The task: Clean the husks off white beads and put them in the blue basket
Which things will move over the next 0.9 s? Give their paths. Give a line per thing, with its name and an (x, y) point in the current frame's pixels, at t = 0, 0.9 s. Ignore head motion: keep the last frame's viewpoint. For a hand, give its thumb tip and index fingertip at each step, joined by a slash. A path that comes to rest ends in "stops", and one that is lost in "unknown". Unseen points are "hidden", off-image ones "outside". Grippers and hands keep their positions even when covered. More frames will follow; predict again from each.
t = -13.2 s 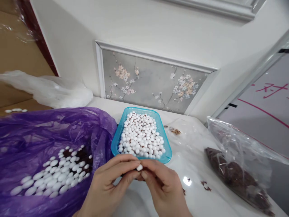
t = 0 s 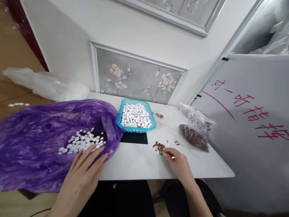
left hand: (100, 165)/(107, 156) (114, 182)/(125, 177)
right hand: (166, 153)/(163, 154) (138, 165)/(139, 164)

